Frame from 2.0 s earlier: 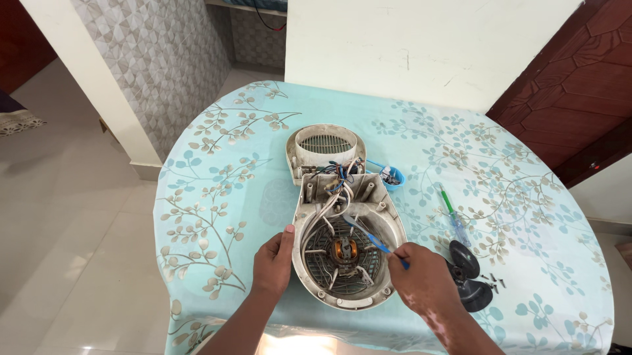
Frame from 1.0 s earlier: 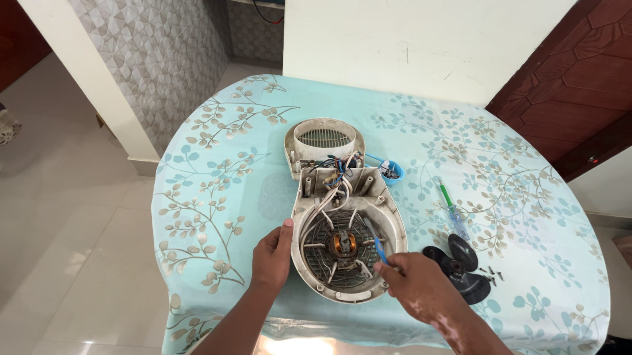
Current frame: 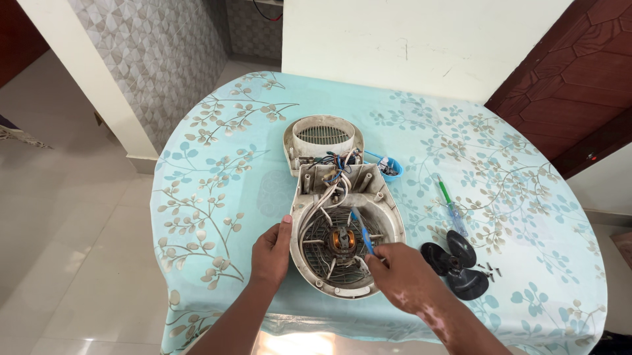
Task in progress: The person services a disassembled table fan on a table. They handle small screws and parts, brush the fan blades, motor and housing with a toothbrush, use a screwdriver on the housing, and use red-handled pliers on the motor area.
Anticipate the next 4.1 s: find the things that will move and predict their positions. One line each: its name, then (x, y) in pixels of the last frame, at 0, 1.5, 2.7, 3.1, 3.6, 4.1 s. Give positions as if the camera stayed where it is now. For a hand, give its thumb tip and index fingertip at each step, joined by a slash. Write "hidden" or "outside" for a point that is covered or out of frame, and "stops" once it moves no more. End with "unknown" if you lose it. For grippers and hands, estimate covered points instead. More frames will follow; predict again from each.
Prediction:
blue toothbrush: (366, 240) (379, 219) (369, 173) (376, 160) (368, 177) (378, 162)
right hand: (369, 256)/(379, 273) (387, 225)/(386, 229) (377, 165)/(375, 160) (383, 151)/(383, 143) (374, 169)/(374, 163) (386, 154)/(388, 147)

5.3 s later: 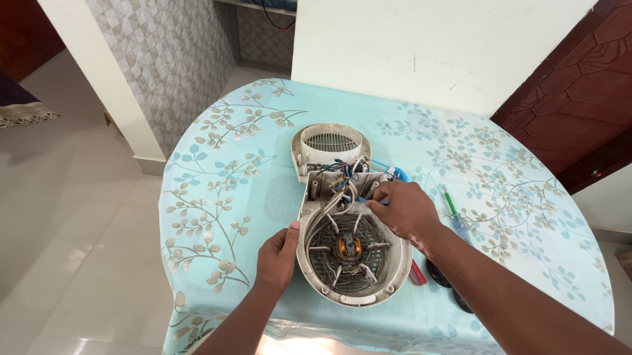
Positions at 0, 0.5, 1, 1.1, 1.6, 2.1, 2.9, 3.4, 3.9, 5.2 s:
blue toothbrush: (372, 202) (370, 206) (382, 203) (383, 202) (385, 200) (396, 197) (398, 192) (395, 198) (384, 200) (375, 210)
right hand: (368, 206)/(375, 205) (371, 213)/(378, 209) (388, 210)/(394, 206) (387, 209)/(393, 205) (392, 207)/(399, 202) (397, 203)/(410, 197) (398, 199)/(411, 192) (388, 203)/(409, 200) (385, 204)/(402, 204) (374, 218)/(387, 215)

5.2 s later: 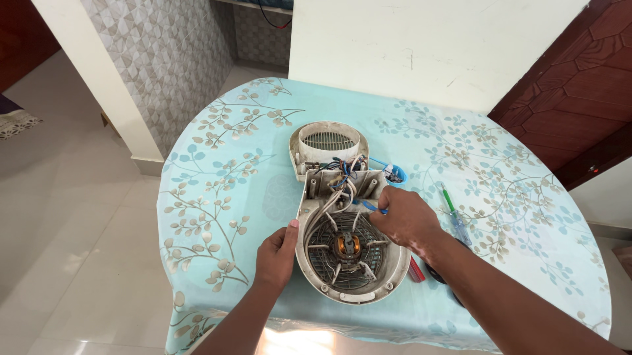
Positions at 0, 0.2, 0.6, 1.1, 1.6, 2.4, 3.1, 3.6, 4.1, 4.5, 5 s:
blue toothbrush: (373, 208) (370, 216) (367, 222) (371, 229) (365, 232) (375, 221) (362, 237) (360, 240) (357, 240) (370, 237) (351, 248)
right hand: (373, 216)/(386, 213) (372, 221)/(385, 219) (370, 229)/(381, 227) (373, 237)/(384, 234) (370, 244)/(369, 249) (382, 240)/(374, 242) (368, 253)/(359, 258) (365, 257)/(358, 262) (367, 257)/(364, 262) (375, 254)/(370, 260) (362, 265)/(359, 273)

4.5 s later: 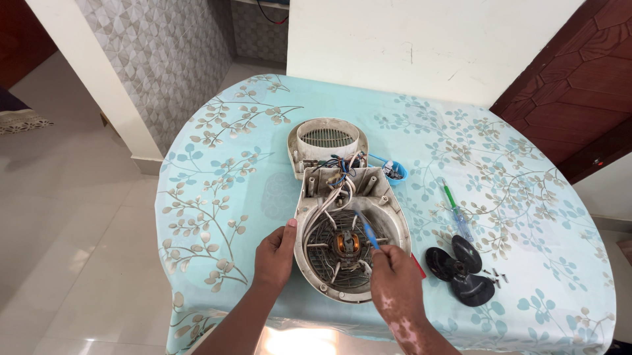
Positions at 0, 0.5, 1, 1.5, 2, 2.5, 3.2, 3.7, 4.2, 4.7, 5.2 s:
blue toothbrush: (370, 235) (351, 246) (373, 260) (373, 265) (367, 259) (371, 257) (411, 241) (427, 233) (427, 229) (415, 226) (420, 224)
left hand: (293, 223)/(303, 233) (293, 223)/(303, 232) (293, 223)/(303, 231) (292, 223)/(301, 232) (293, 223)/(302, 234) (293, 224)/(302, 233) (291, 224)/(300, 231) (292, 209)/(282, 207) (437, 243)/(437, 252) (426, 243)/(413, 253) (414, 241)/(411, 247)
right hand: (375, 251)/(371, 258) (362, 263)/(359, 271) (388, 281)/(382, 288) (388, 291)/(379, 300) (381, 287)/(376, 292) (380, 287)/(379, 293) (418, 272)/(413, 278) (436, 267)/(421, 274) (431, 255)/(424, 263) (414, 256)/(417, 245) (398, 253)/(396, 256)

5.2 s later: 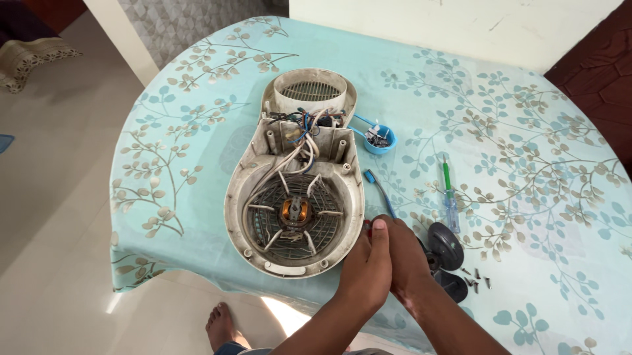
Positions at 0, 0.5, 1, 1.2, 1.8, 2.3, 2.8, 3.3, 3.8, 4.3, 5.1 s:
blue toothbrush: (387, 204) (384, 204) (342, 211) (342, 211) hidden hidden hidden hidden hidden hidden hidden
red-handled screwdriver: hidden (376, 226) (395, 199) (383, 189) (350, 185) (349, 187) (337, 188) (336, 184) (331, 182) (330, 177) (330, 175)
left hand: (379, 222)/(384, 229) (391, 223)/(410, 242) (349, 201)/(368, 208) (309, 172)/(323, 178) (307, 171)/(316, 184) (304, 169)/(315, 186) (310, 179)/(316, 184) (331, 202)/(344, 181) (331, 192)/(345, 176) (335, 193)/(343, 182) (335, 197)/(345, 181)
right hand: (366, 233)/(365, 236) (387, 238)/(394, 234) (383, 205)/(406, 193) (385, 186)/(403, 172) (350, 188)/(356, 178) (349, 190)/(357, 177) (333, 188)/(349, 189) (322, 190)/(342, 183) (334, 182)/(341, 164) (327, 180)/(335, 155) (322, 177)/(336, 163)

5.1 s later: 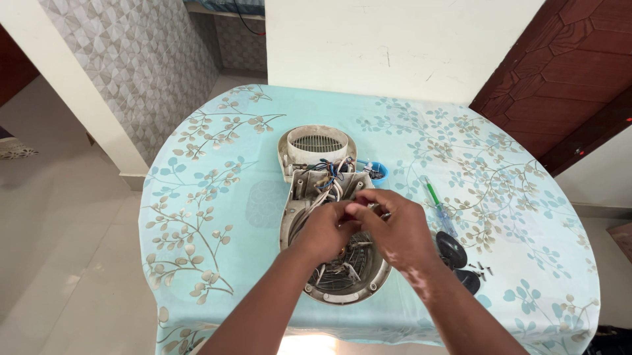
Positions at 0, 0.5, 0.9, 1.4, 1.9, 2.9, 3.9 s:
red-handled screwdriver: (357, 207) (357, 210) (356, 212) (355, 218) (365, 218) (360, 211) (360, 211)
left hand: (359, 226)/(362, 211) (362, 226)/(366, 217) (356, 233)/(355, 216) (338, 240)/(346, 228) (339, 240)/(344, 229) (363, 229)/(360, 215) (365, 225)/(365, 204)
right hand: (353, 210)/(358, 197) (360, 213)/(354, 193) (356, 207)/(358, 201) (357, 212)/(351, 199) (364, 211)/(364, 195) (357, 217)/(362, 202) (370, 206)/(366, 190)

